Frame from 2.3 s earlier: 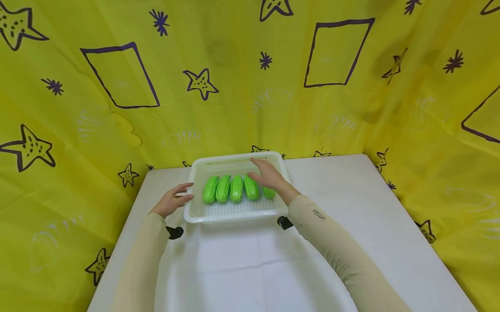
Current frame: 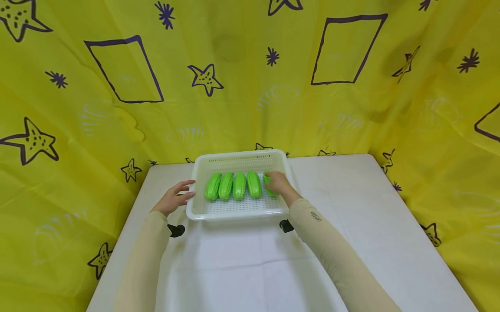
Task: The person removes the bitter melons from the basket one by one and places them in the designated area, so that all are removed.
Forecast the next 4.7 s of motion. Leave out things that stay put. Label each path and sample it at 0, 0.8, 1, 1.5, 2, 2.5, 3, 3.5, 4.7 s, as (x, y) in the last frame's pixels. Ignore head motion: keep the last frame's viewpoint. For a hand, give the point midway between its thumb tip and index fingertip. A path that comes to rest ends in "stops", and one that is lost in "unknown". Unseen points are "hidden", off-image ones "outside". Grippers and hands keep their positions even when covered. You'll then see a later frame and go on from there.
green bitter melon: (270, 185) (268, 186) (267, 186) (268, 187) (268, 186) (268, 187) (266, 186) (264, 171) (290, 153)
right hand: (269, 180) (269, 184) (269, 185) (269, 184) (268, 185) (267, 185) (267, 181) (264, 166) (294, 148)

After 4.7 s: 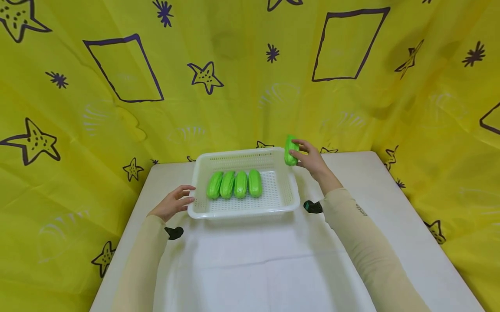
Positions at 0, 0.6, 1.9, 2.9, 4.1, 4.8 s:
green bitter melon: (291, 151) (313, 164) (310, 178) stops
right hand: (295, 146) (316, 158) (312, 174) (317, 170) (291, 143) (270, 149)

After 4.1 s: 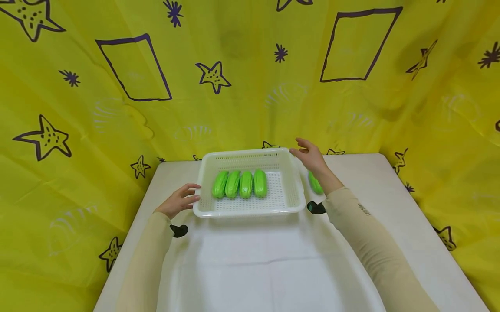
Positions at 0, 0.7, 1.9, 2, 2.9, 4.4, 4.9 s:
right hand: (298, 144) (276, 150) (267, 164) (267, 164) (266, 161) (260, 177) (263, 177)

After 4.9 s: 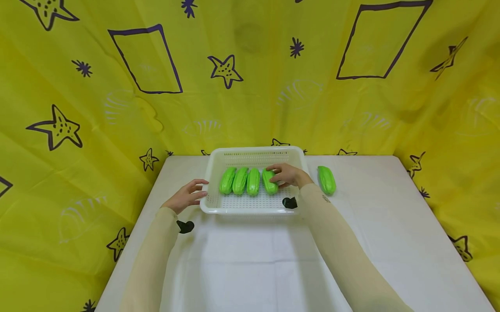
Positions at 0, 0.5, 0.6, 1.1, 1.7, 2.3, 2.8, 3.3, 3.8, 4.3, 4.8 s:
green bitter melon: (270, 181) (271, 181) (271, 181) (271, 181) (273, 181) (275, 177) (282, 167) (299, 161) (328, 166) (347, 173) (346, 179)
right hand: (272, 176) (271, 176) (271, 176) (271, 177) (270, 177) (272, 171) (278, 161) (298, 156) (330, 161) (347, 167) (346, 174)

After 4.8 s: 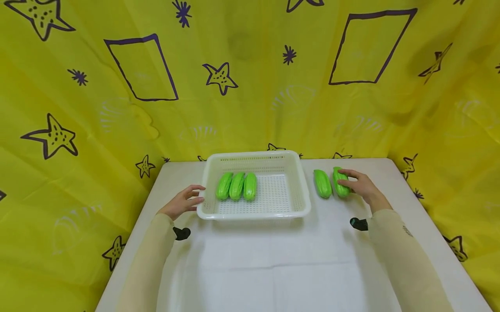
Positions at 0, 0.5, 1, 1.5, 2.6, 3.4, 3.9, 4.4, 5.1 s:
right hand: (342, 176) (340, 178) (339, 178) (341, 177) (339, 158) (298, 150) (281, 158) (269, 163) (259, 166)

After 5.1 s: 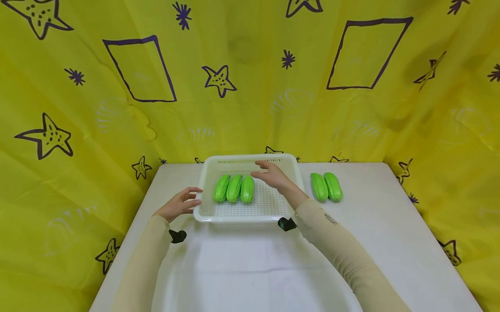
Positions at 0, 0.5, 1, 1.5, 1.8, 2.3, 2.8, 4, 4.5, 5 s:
right hand: (257, 168) (252, 171) (251, 172) (251, 168) (251, 168) (249, 179) (247, 184) (250, 186) stops

